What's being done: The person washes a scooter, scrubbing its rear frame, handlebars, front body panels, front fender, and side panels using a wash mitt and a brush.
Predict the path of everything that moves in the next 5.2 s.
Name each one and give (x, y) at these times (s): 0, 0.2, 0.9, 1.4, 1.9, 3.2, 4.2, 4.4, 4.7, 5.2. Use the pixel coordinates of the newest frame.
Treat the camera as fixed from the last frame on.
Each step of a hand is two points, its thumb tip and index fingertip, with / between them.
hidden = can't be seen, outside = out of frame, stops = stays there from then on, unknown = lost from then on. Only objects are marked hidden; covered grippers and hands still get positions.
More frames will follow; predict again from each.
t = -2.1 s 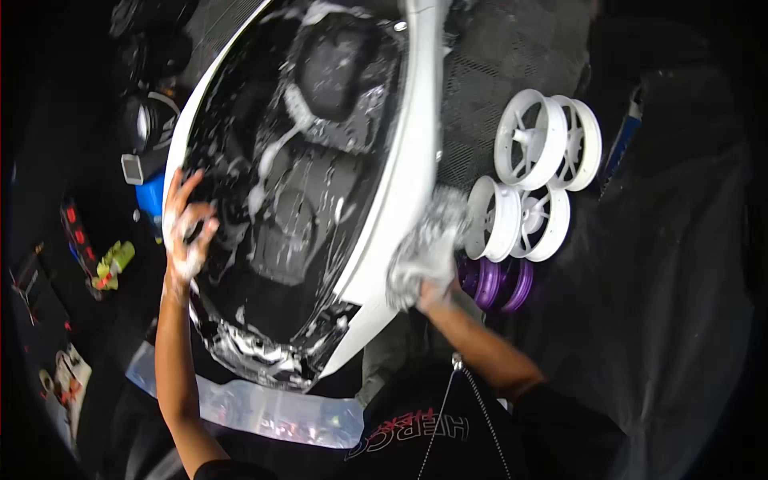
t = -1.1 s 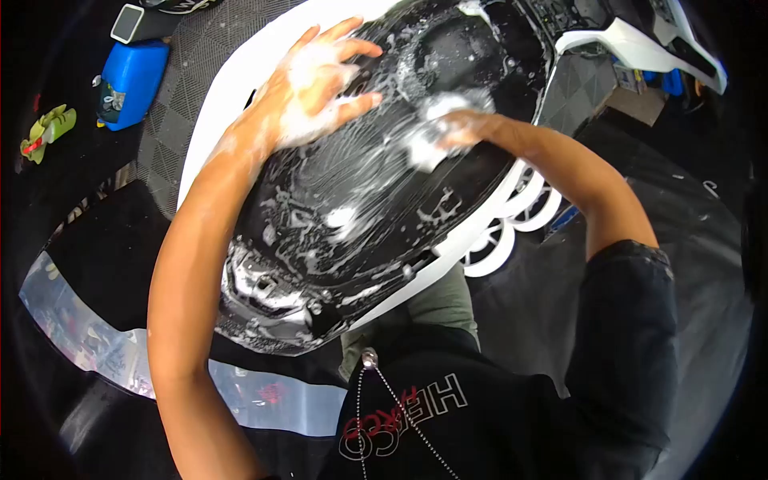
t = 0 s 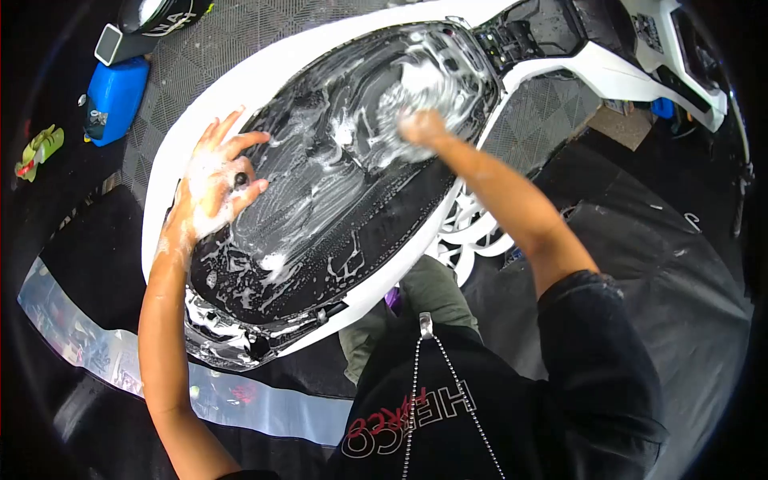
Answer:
gray shaggy wash mitt: (420, 106) (346, 117) (362, 66) (244, 270) (333, 215) (579, 45) (614, 84) (516, 99) (493, 137) (500, 155)
left hand: (259, 184)/(242, 186) (258, 186)/(240, 186) (256, 185)/(234, 184) (251, 180)/(252, 147) (249, 181)/(250, 151) (245, 180)/(250, 146) (251, 177)/(249, 141) (251, 176)/(249, 141) (319, 158)/(296, 149) (459, 164)/(473, 122)
right hand: (396, 128)/(406, 122) (329, 121)/(335, 121) (392, 39)/(354, 30) (281, 283)/(290, 258) (349, 233)/(346, 226) (576, 64)/(573, 40) (611, 80)/(605, 75) (523, 83)/(507, 86) (497, 140)/(485, 130) (521, 192)/(530, 158)

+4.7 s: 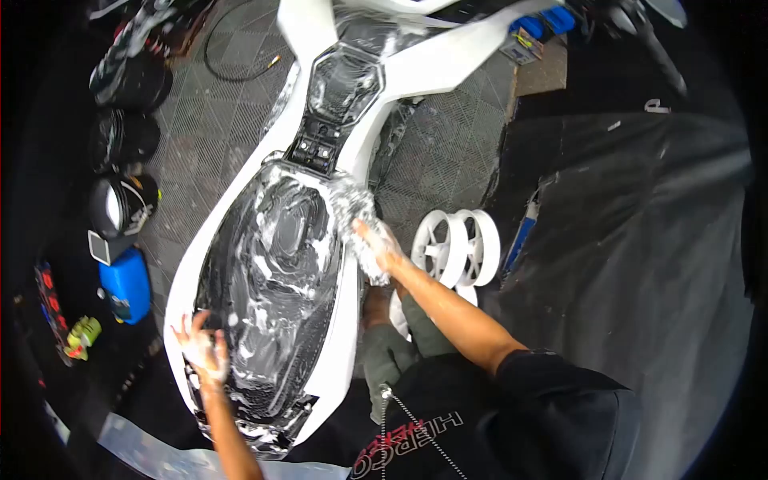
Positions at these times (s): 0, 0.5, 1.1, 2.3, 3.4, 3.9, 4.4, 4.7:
gray shaggy wash mitt: (358, 222) (330, 258) (351, 220) (363, 121) (438, 48) (511, 43) (474, 15) (513, 19)
left hand: (220, 329)/(211, 326) (319, 275)/(305, 243) (348, 246)/(357, 214) (340, 106)/(335, 96) (401, 31)/(408, 34) (520, 28)/(499, 13) (512, 38)/(508, 24) (522, 41)/(507, 24)
right hand: (355, 227)/(354, 217) (347, 284)/(340, 252) (362, 233)/(353, 217) (532, 43)/(513, 62) (564, 72)/(543, 77) (603, 83)/(583, 83) (622, 73)/(611, 79) (627, 49)/(617, 58)

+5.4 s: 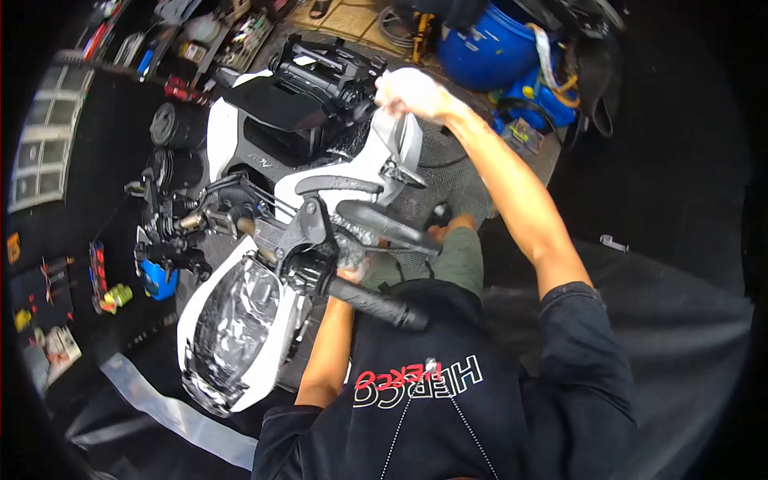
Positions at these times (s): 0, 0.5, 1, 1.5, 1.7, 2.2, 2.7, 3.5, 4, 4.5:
gray shaggy wash mitt: (350, 244) (379, 230) (343, 169) (383, 114) (387, 115) (356, 55) (365, 63) (400, 130) (385, 123) (391, 117)
black detailing brush: (364, 106) (377, 108) (387, 52) (359, 29) (349, 26) outside (344, 6) (355, 29) (359, 30) (315, 16)
left hand: (349, 246)/(338, 238) (385, 250)/(378, 244) (384, 124)/(337, 152) (404, 99)/(385, 91) (407, 100)/(391, 98) (373, 43)/(345, 39) (380, 49)/(352, 70) (421, 131)/(400, 118) (381, 103)/(355, 132) (389, 88)/(381, 109)
right hand: (381, 80)/(383, 101) (383, 72)/(387, 92) (397, 40)/(402, 50) (363, 11)/(376, 25) (355, 10)/(365, 20) outside outside (357, 10)/(364, 22) (366, 13)/(371, 28) (312, 2)/(325, 12)

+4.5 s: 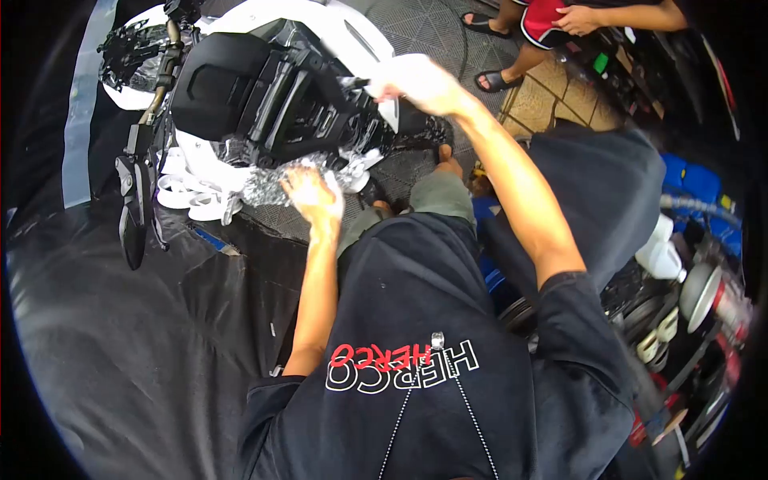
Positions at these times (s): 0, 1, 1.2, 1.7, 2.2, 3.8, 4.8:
gray shaggy wash mitt: (294, 180) (256, 193) (248, 187) (195, 193) (204, 124) (324, 175) (292, 186)
black detailing brush: (362, 85) (291, 20) (282, 33) (199, 65) (213, 91) hidden (314, 176)
left hand: (330, 173)/(310, 166) (310, 171)/(297, 169) (296, 169)/(271, 166) (203, 212)/(185, 198) (179, 104)/(195, 83) (290, 179)/(296, 168) (305, 204)/(295, 192)
right hand: (385, 76)/(384, 94) (307, 10)/(316, 16) (316, 25)/(319, 26) (247, 61)/(259, 49) (249, 93)/(258, 82) (321, 146)/(331, 134) (353, 184)/(356, 181)

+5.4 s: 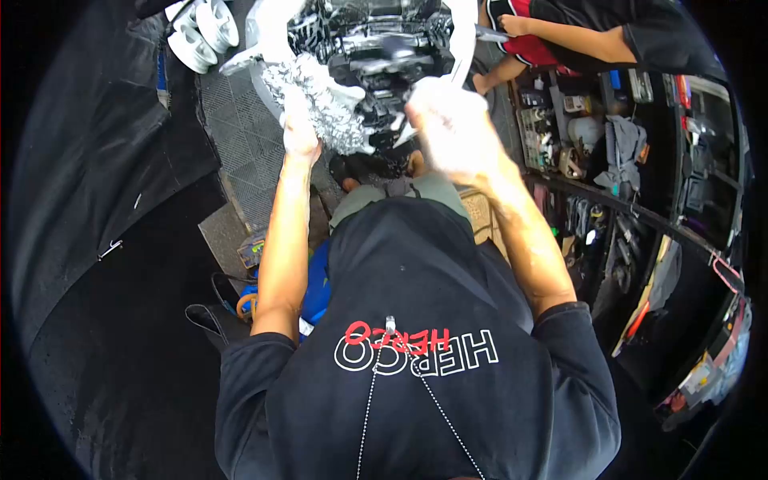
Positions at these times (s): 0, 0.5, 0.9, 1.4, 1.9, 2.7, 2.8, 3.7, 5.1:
gray shaggy wash mitt: (317, 102) (309, 0) outside (321, 7) outside (455, 38) (439, 96) (405, 151) (469, 11)
black detailing brush: (406, 72) (461, 13) outside outside outside outside outside (478, 101) (486, 16)
left hand: (289, 95)/(305, 74) (306, 13)/outside outside outside outside (479, 50)/(454, 43) (457, 91)/(435, 94) (407, 155)/(397, 142) (476, 21)/(465, 7)
right hand: (417, 102)/(423, 108) (475, 38)/(480, 43) outside outside outside outside outside (499, 118)/(502, 117) (483, 6)/(490, 16)

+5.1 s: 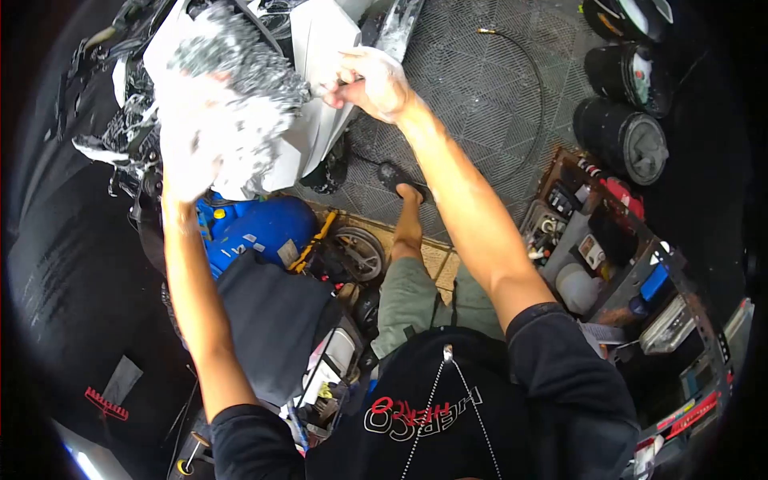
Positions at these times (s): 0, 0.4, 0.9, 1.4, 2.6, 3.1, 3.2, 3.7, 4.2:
gray shaggy wash mitt: (234, 102) (210, 185) (197, 184) (199, 44) (311, 194) (277, 185) (266, 188) (289, 163) (304, 168)
black detailing brush: (330, 84) outside (305, 6) (321, 36) (372, 71) (364, 109) (339, 137) (363, 180) (366, 180)
left hand: (222, 131)/(218, 100) (243, 187)/(230, 178) (257, 170)/(257, 162) (222, 60)/(205, 37) (318, 207)/(313, 190) (300, 184)/(272, 170) (289, 183)/(250, 188) (301, 153)/(288, 158) (309, 158)/(297, 156)
right hand: (342, 60)/(356, 82) outside outside (351, 11)/(365, 25) (397, 71)/(391, 81) (386, 116)/(382, 126) (365, 139)/(365, 150) (383, 213)/(387, 209) (386, 199)/(385, 196)

